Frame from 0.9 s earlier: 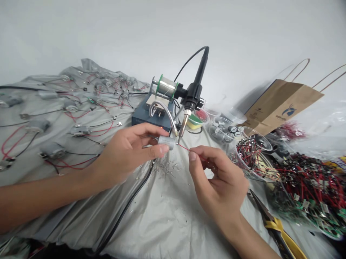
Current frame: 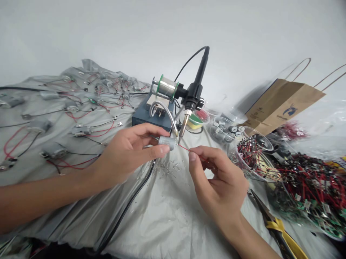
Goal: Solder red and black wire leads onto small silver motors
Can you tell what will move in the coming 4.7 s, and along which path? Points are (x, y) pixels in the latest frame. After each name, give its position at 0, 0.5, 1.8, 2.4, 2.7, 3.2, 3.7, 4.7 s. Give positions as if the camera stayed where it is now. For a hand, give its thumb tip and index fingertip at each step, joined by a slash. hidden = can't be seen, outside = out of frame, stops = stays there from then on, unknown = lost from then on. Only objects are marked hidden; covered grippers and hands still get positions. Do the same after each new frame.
left hand: (171, 146)/(170, 137) (171, 146)/(170, 137) (170, 148)/(170, 139) (170, 148)/(172, 140) (170, 148)/(172, 139) (170, 149)/(172, 140) (170, 147)/(170, 142) (172, 151)/(172, 145)
right hand: (193, 154)/(190, 157) (193, 155)/(190, 158) (192, 156)/(190, 159) (193, 156)/(191, 160) (192, 157)/(191, 160) (194, 156)/(192, 161) (194, 156)/(193, 162) (196, 158)/(193, 165)

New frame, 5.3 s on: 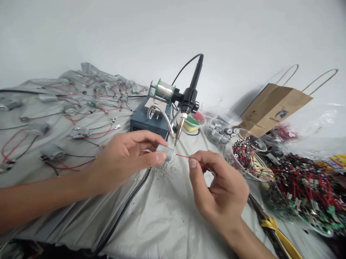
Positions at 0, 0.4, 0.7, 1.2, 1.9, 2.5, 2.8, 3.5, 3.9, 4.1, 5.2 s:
small silver motor: (165, 153) (165, 154) (162, 158) (160, 162) (166, 184) (162, 186) (166, 188) (167, 191) (167, 187) (167, 182) (166, 184)
red wire lead with metal contact: (183, 156) (184, 158) (185, 158) (186, 163) (199, 193) (188, 200) (190, 209) (193, 224) (188, 222) (193, 210) (190, 212)
left hand: (167, 154)/(168, 148) (169, 154)/(168, 149) (166, 147)/(163, 153) (166, 143)/(157, 163) (169, 173)/(167, 175) (170, 176)/(166, 176) (170, 194)/(171, 176) (172, 189)/(171, 181) (172, 188)/(170, 179) (169, 187)/(172, 172) (168, 188)/(172, 171)
right hand: (192, 161)/(190, 166) (193, 161)/(191, 166) (198, 157)/(198, 162) (199, 160)/(199, 167) (239, 148)/(220, 151) (213, 113)/(214, 115) (214, 122)/(216, 121) (199, 113)/(201, 111) (208, 112)/(211, 109) (231, 131)/(233, 129) (254, 132)/(256, 129)

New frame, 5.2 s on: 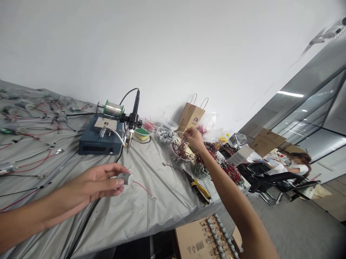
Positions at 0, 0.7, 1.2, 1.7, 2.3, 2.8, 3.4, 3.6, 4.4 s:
small silver motor: (124, 178) (124, 180) (125, 181) (123, 177) (121, 170) (118, 156) stops
red wire lead with metal contact: (143, 188) (144, 190) (144, 191) (140, 185) (139, 177) (137, 157) (135, 158) stops
black wire lead with connector: (171, 166) (166, 165) (153, 177) (155, 176) (158, 169) (135, 151) (134, 155) (134, 156) (126, 158)
left hand: (126, 178)/(128, 170) (126, 180)/(128, 174) (127, 181)/(129, 173) (126, 176)/(128, 171) (123, 168)/(124, 162) (122, 156)/(120, 151) stops
right hand: (182, 132)/(183, 130) (165, 167)/(166, 163) (161, 169)/(155, 167) (163, 175)/(160, 178) (165, 156)/(166, 159) (144, 143)/(145, 143) (144, 153)/(142, 153) (146, 153)/(143, 152) (144, 155)/(140, 154)

